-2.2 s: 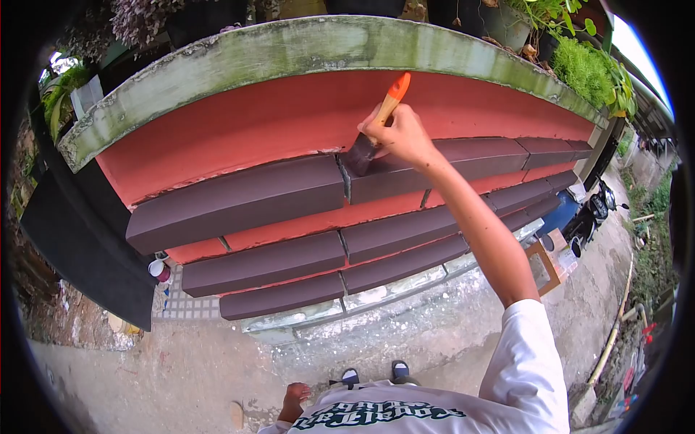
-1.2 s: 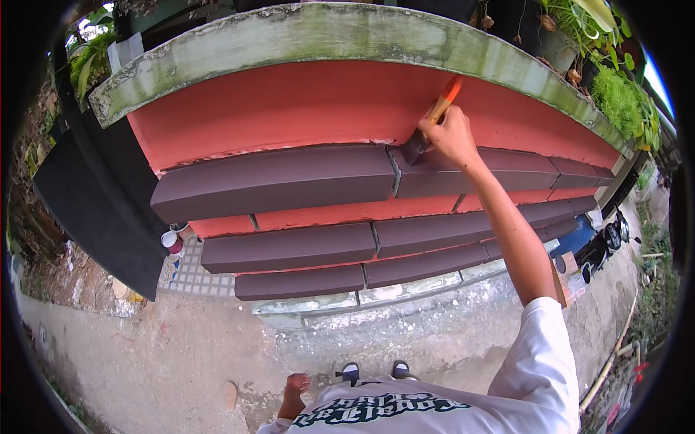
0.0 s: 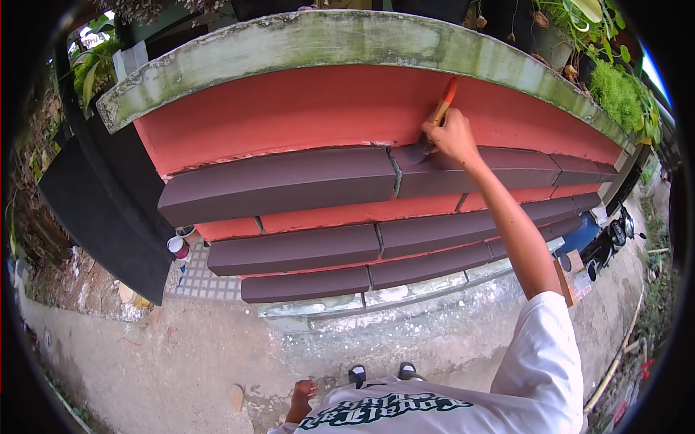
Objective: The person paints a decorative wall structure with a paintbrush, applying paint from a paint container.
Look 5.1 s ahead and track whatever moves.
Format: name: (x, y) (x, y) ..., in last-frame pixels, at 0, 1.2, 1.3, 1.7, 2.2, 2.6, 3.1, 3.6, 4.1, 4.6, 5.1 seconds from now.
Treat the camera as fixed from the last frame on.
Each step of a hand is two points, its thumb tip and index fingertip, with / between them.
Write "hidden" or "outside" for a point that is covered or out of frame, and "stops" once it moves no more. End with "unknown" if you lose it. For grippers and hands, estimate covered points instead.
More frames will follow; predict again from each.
paintbrush with orange-tipped wooden handle: (435, 120) (462, 133) (472, 138) (423, 124) (439, 124) (454, 126) (506, 131) (551, 139) (554, 142) (559, 148) (543, 143)
left hand: (313, 379)/(316, 380) (314, 376)/(317, 379) (312, 378)/(315, 380) (309, 372)/(312, 373) (310, 378)/(314, 380) (312, 370)/(314, 372) (319, 369)/(321, 371) (340, 370)/(343, 371) (366, 365)/(367, 367) (382, 359)/(384, 361) (377, 364)/(380, 366)
right hand: (427, 125)/(434, 128) (451, 137)/(454, 141) (461, 141)/(467, 145) (413, 132)/(416, 134) (434, 130)/(442, 130) (446, 129)/(450, 133) (498, 134)/(503, 138) (544, 141)/(548, 143) (552, 145)/(556, 143) (554, 149)/(556, 151) (543, 148)/(544, 147)

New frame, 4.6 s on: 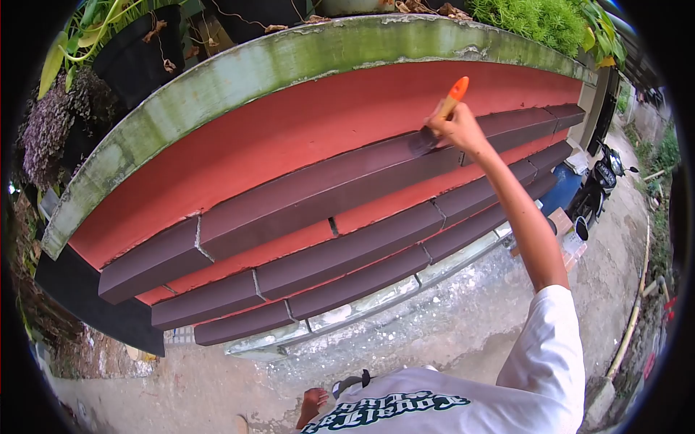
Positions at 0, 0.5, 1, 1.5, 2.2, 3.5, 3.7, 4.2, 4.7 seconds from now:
paintbrush with orange-tipped wooden handle: (440, 116) (388, 125) (261, 162) (344, 138) (267, 164) (179, 194) (190, 193) (298, 143) (392, 115)
left hand: (318, 386)/(323, 387) (316, 390)/(321, 391) (302, 400)/(308, 400) (284, 383)/(287, 383) (276, 395)/(281, 395) (270, 385)/(275, 386) (277, 385)/(281, 386) (297, 381)/(301, 381) (324, 381)/(327, 382)
right hand: (430, 121)/(436, 123) (388, 133)/(393, 130) (243, 171)/(256, 172) (345, 144)/(348, 139) (259, 172)/(267, 172) (174, 203)/(183, 197) (184, 202)/(193, 200) (291, 151)/(299, 152) (387, 120)/(392, 122)

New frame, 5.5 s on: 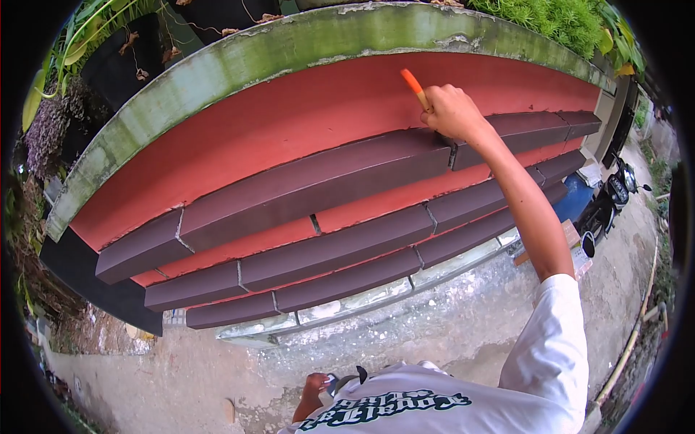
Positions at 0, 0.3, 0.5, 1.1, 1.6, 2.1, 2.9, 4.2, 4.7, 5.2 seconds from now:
paintbrush with orange-tipped wooden handle: (429, 107) (421, 107) (398, 110) (291, 132) (210, 167) (155, 193) (345, 129) (509, 375) (534, 433) (599, 395)
left hand: (324, 374)/(327, 374) (323, 374)/(327, 374) (319, 375)/(322, 375) (287, 377)/(292, 378) (270, 377)/(275, 378) (261, 383)/(266, 383) (274, 374)/(278, 374) (329, 384)/(331, 386) (368, 413)/(371, 415) (460, 376)/(461, 378)
right hand: (430, 115)/(431, 107) (417, 113)/(425, 110) (395, 119)/(404, 112) (288, 145)/(300, 138) (209, 178)/(219, 174) (149, 205)/(158, 203) (332, 135)/(341, 137) (517, 370)/(511, 370) (542, 429)/(539, 425) (604, 392)/(601, 389)

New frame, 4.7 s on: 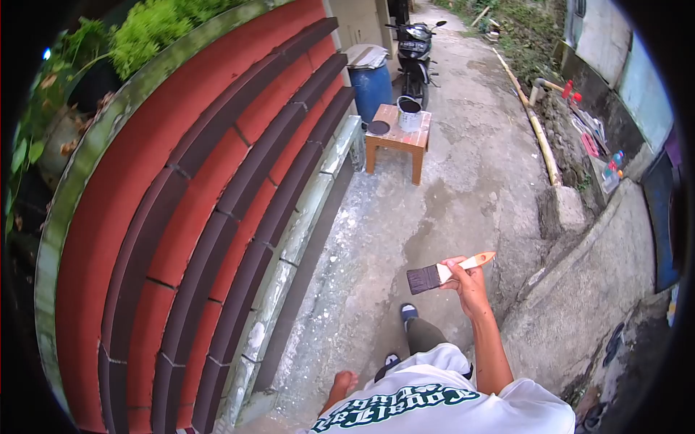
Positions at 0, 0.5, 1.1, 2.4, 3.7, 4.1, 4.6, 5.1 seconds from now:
paintbrush with orange-tipped wooden handle: (447, 272) (501, 184) (481, 110) (414, 97) (421, 88) (422, 71) (404, 47) (378, 58)
left hand: (350, 374)/(355, 373) (378, 287)/(382, 287) (397, 238)/(397, 241) (416, 162)/(417, 165) (410, 156)/(411, 158) (399, 148)/(400, 151) (414, 165)/(415, 168) (453, 195)/(453, 196)
right hand: (451, 263)/(444, 264) (504, 177)/(498, 178) (484, 105)/(479, 107) (413, 95)/(413, 97) (428, 82)/(424, 88) (427, 67)/(425, 71) (409, 44)/(404, 46) (381, 55)/(377, 57)

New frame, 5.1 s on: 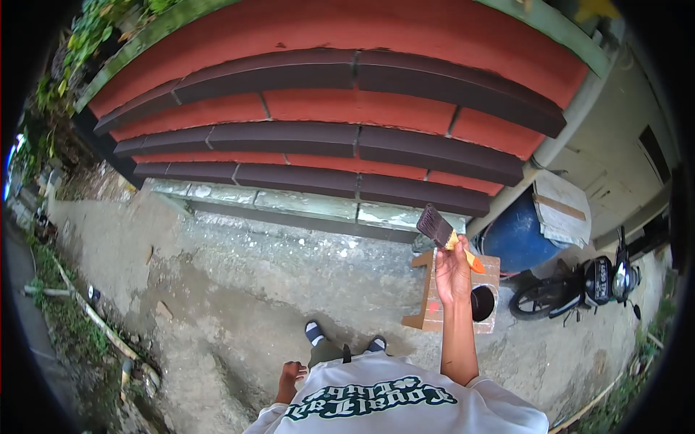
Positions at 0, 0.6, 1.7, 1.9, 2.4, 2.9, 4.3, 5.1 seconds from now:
paintbrush with orange-tipped wooden handle: (451, 239) (224, 199) (121, 158) (118, 157) (105, 159) (102, 148) (97, 138) (101, 136)
left hand: (300, 364)/(304, 364) (245, 362)/(247, 361) (161, 309)/(164, 308) (160, 308)/(163, 306) (139, 293)/(143, 293) (125, 252)/(128, 253) (123, 228)/(125, 231) (125, 218)/(126, 221)
right hand: (458, 246)/(458, 237) (224, 199)/(230, 188) (119, 157)/(123, 150) (115, 156)/(120, 149) (102, 159)/(107, 152) (100, 147)/(105, 140) (97, 136)/(97, 132) (101, 134)/(101, 129)

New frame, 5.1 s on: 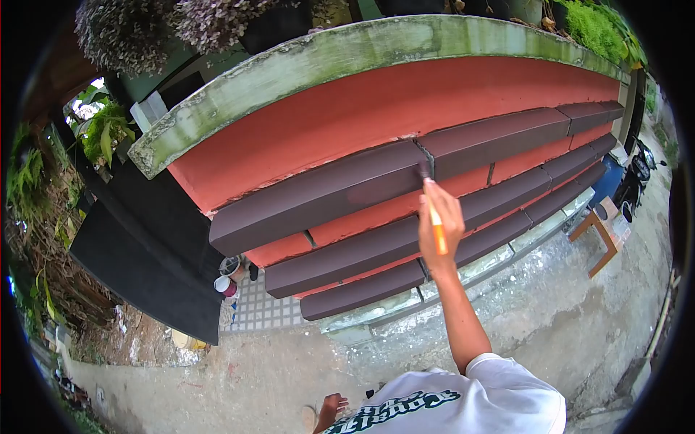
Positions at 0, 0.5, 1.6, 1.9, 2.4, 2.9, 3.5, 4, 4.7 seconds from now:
paintbrush with orange-tipped wooden handle: (431, 206) (444, 202) (389, 233) (387, 230) (285, 262) (275, 262) (345, 241) (321, 240) (319, 247)
left hand: (340, 394)/(344, 397) (347, 392)/(351, 393) (358, 412)/(363, 412) (339, 406)/(344, 406) (317, 404)/(323, 405) (304, 406)/(310, 407) (308, 415)/(312, 415) (312, 406)/(315, 407) (348, 417)/(343, 417)
right hand: (426, 199)/(429, 183) (438, 195)/(440, 178) (382, 230)/(383, 214) (380, 226)/(381, 212) (281, 262)/(275, 248) (268, 257)/(265, 241) (337, 231)/(340, 214) (311, 233)/(310, 218) (315, 242)/(315, 229)

